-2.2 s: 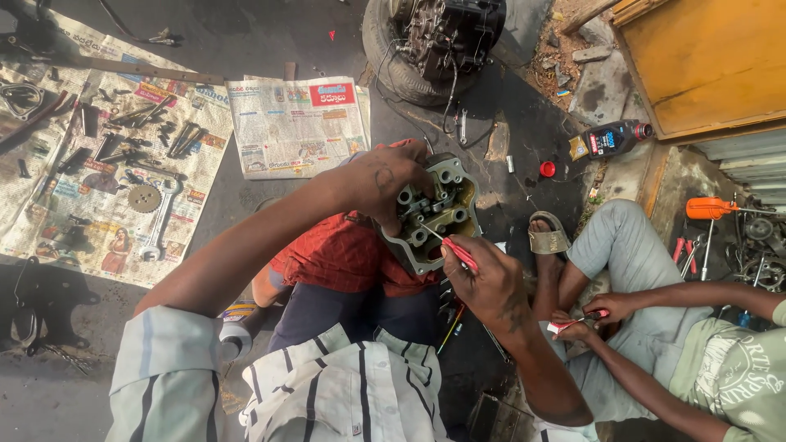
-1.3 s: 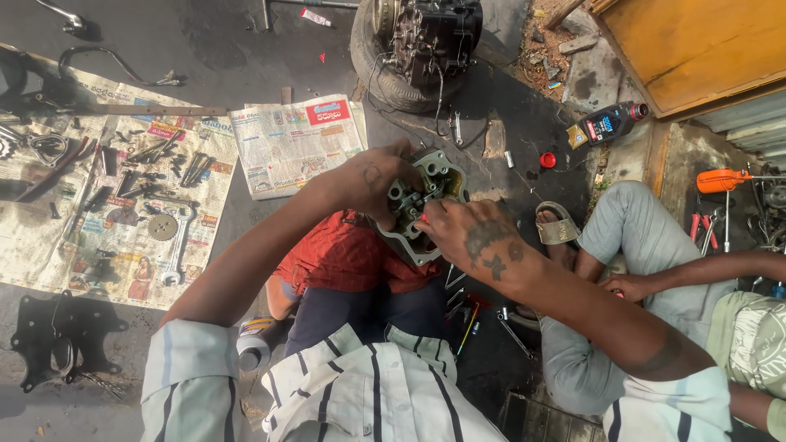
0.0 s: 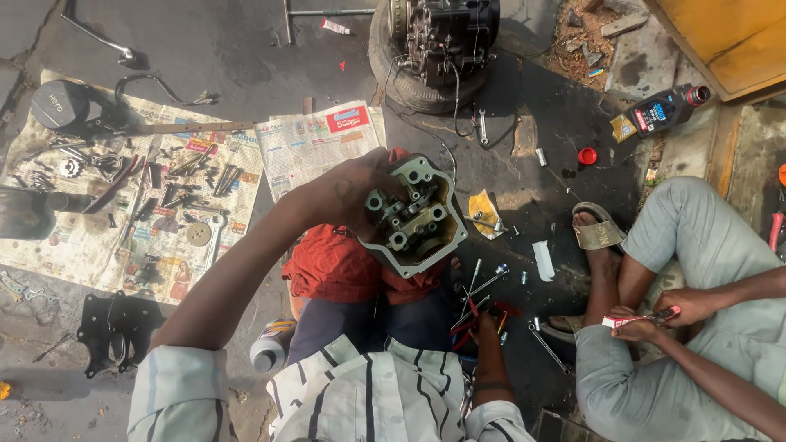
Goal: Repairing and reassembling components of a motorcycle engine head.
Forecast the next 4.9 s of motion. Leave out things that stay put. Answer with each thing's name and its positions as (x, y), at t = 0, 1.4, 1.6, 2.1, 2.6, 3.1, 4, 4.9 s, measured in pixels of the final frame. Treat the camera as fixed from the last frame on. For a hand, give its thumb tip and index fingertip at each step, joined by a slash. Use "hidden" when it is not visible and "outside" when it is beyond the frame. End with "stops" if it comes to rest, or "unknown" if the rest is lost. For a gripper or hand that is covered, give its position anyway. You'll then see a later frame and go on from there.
motorcycle engine cylinder head: (413, 216) (400, 222) (396, 224) (394, 224) (395, 222) (397, 223) (394, 222) (413, 227)
left hand: (372, 239)/(408, 198) (366, 233)/(398, 200) (365, 232)/(397, 199) (363, 234)/(396, 200) (362, 232)/(395, 196) (363, 231)/(393, 194) (363, 233)/(395, 192) (387, 224)/(380, 225)
right hand: (486, 311)/(484, 314) (389, 227)/(395, 221) (387, 226)/(395, 221) (390, 230)/(395, 221) (389, 225)/(396, 209) (396, 230)/(396, 208) (388, 223)/(401, 207) (467, 201)/(459, 209)

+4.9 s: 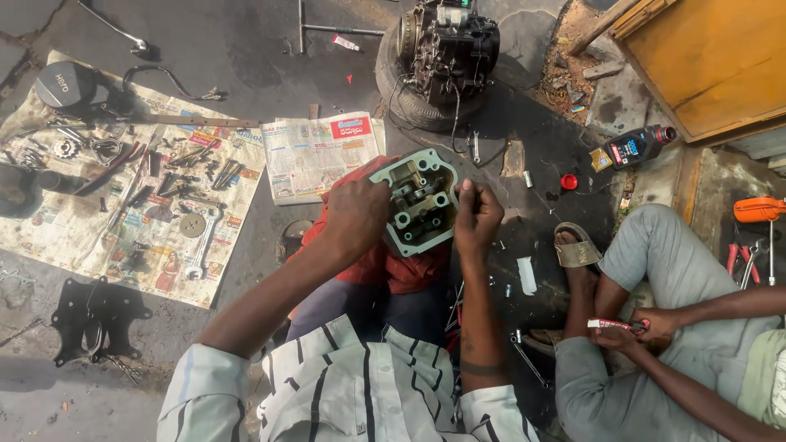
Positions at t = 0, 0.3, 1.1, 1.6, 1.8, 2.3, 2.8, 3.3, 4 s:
motorcycle engine cylinder head: (415, 201) (417, 199) (422, 202) (419, 195) (418, 198) (415, 200) (426, 224) (429, 209) (429, 209)
left hand: (389, 202)/(382, 202) (387, 195)/(383, 200) (396, 211)/(386, 207) (416, 241)/(375, 170) (428, 256)/(358, 165) (427, 258)/(369, 171) (387, 265)/(401, 163) (381, 228)/(433, 223) (431, 286)/(439, 242)
right hand: (466, 182)/(457, 191) (459, 182)/(455, 190) (409, 213)/(412, 195) (415, 205)/(414, 189) (411, 207)/(410, 184) (411, 189)/(423, 187) (475, 213)/(455, 224) (437, 289)/(449, 271) (429, 289)/(437, 273)

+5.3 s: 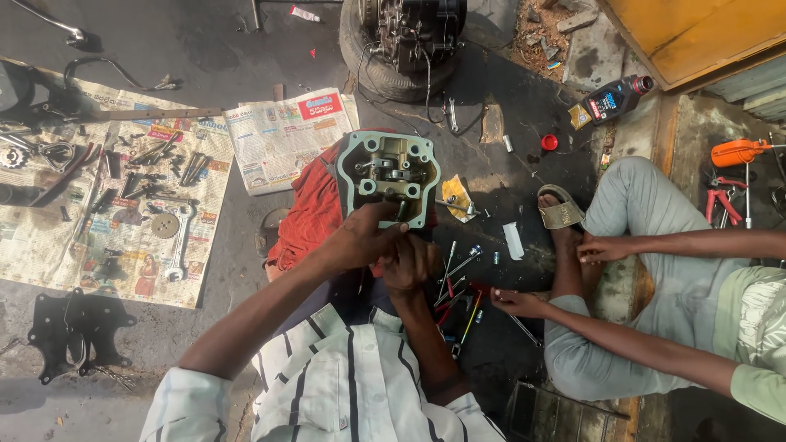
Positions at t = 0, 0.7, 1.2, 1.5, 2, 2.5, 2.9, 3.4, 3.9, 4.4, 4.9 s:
motorcycle engine cylinder head: (388, 178) (393, 179) (390, 176) (392, 177) (394, 188) (397, 208) (392, 206) (396, 206) (400, 203) stops
left hand: (408, 229)/(405, 221) (405, 204)/(391, 208) (403, 203)/(394, 206) (395, 211)/(393, 207) (390, 184)/(389, 139) (383, 220)/(374, 163) (384, 203)/(413, 181) (385, 206)/(410, 180) (385, 206)/(410, 183) (387, 209)/(413, 184) (393, 200)/(409, 184)
right hand: (388, 239)/(401, 232) (395, 234)/(395, 233) (396, 229)/(421, 217) (395, 220)/(418, 210) (402, 219)/(415, 216) (428, 216)/(431, 203) (439, 227)/(438, 215) (412, 223)/(413, 217) (414, 218)/(414, 216) (460, 223)/(467, 215) (425, 230)/(427, 228)

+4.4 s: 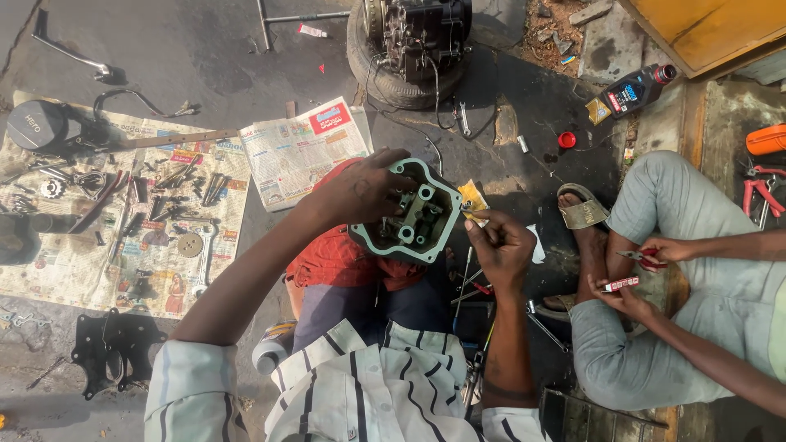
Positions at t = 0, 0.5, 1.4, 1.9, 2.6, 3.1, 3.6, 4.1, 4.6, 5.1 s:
left hand: (395, 214)/(420, 188) (400, 205)/(415, 188) (393, 200)/(420, 188) (393, 202)/(417, 191) (403, 214)/(418, 175) (402, 210)/(417, 169) (401, 209)/(416, 164) (402, 201)/(415, 176) stops
right hand: (470, 223)/(476, 215) (436, 232)/(438, 229) (422, 231)/(425, 218) (425, 226)/(426, 223) (424, 222)/(424, 219) (419, 225)/(422, 215) (420, 226)/(424, 213) (421, 229)/(426, 215) (420, 230)/(426, 216) (426, 221)/(428, 225)

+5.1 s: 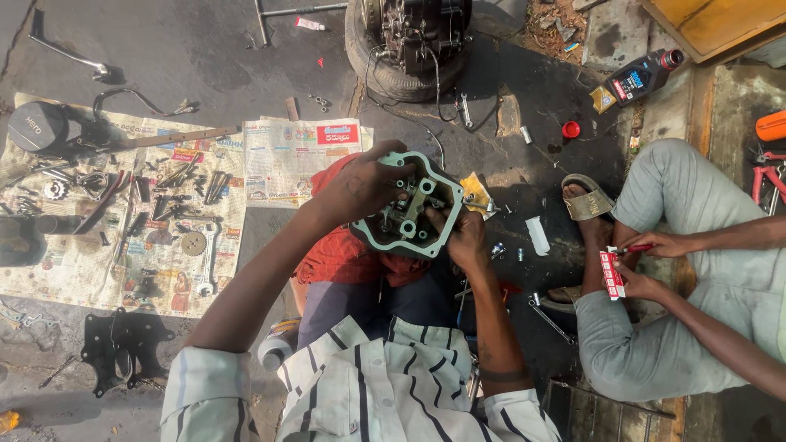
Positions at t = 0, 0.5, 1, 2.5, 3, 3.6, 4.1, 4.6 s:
left hand: (403, 200)/(417, 173) (402, 198)/(416, 172) (404, 204)/(417, 163) (402, 170)/(402, 173) (406, 172)/(402, 175) stops
right hand: (430, 218)/(432, 223) (423, 225)/(425, 210) (463, 219)/(476, 195) (454, 225)/(458, 220) (454, 211)/(440, 198) (452, 204)/(442, 195) (442, 207)/(442, 198) (443, 205)/(439, 195)

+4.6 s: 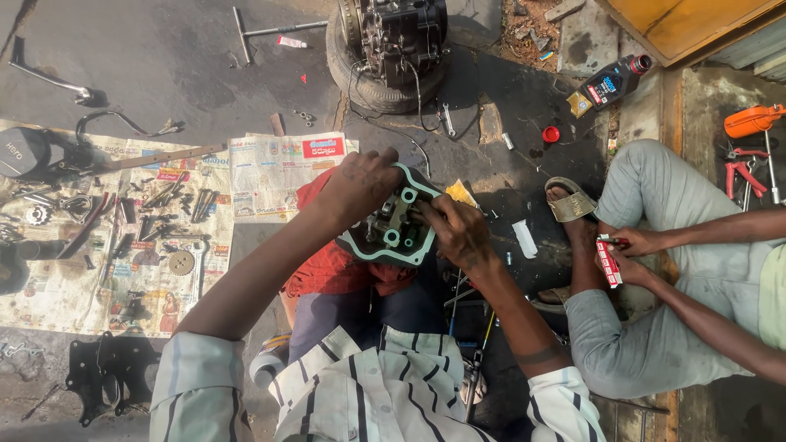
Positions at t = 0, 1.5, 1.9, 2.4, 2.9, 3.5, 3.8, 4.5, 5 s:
small red-handled screwdriver: hidden hidden hidden hidden hidden hidden hidden (475, 270) (494, 278)
left hand: (392, 181)/(386, 184) (404, 223)/(368, 165) (410, 240)/(359, 169) (372, 241)/(390, 160) (400, 230)/(378, 156) (396, 234)/(372, 164) (397, 229)/(376, 160) (402, 222)/(383, 160) (400, 221)/(386, 151)
right hand: (425, 210)/(421, 200) (468, 234)/(474, 228) (455, 218)/(457, 196) (432, 251)/(433, 246) (430, 247)/(432, 236) (433, 251)/(435, 240) (434, 244)/(433, 238) (468, 270)/(467, 270) (473, 267)/(472, 267)

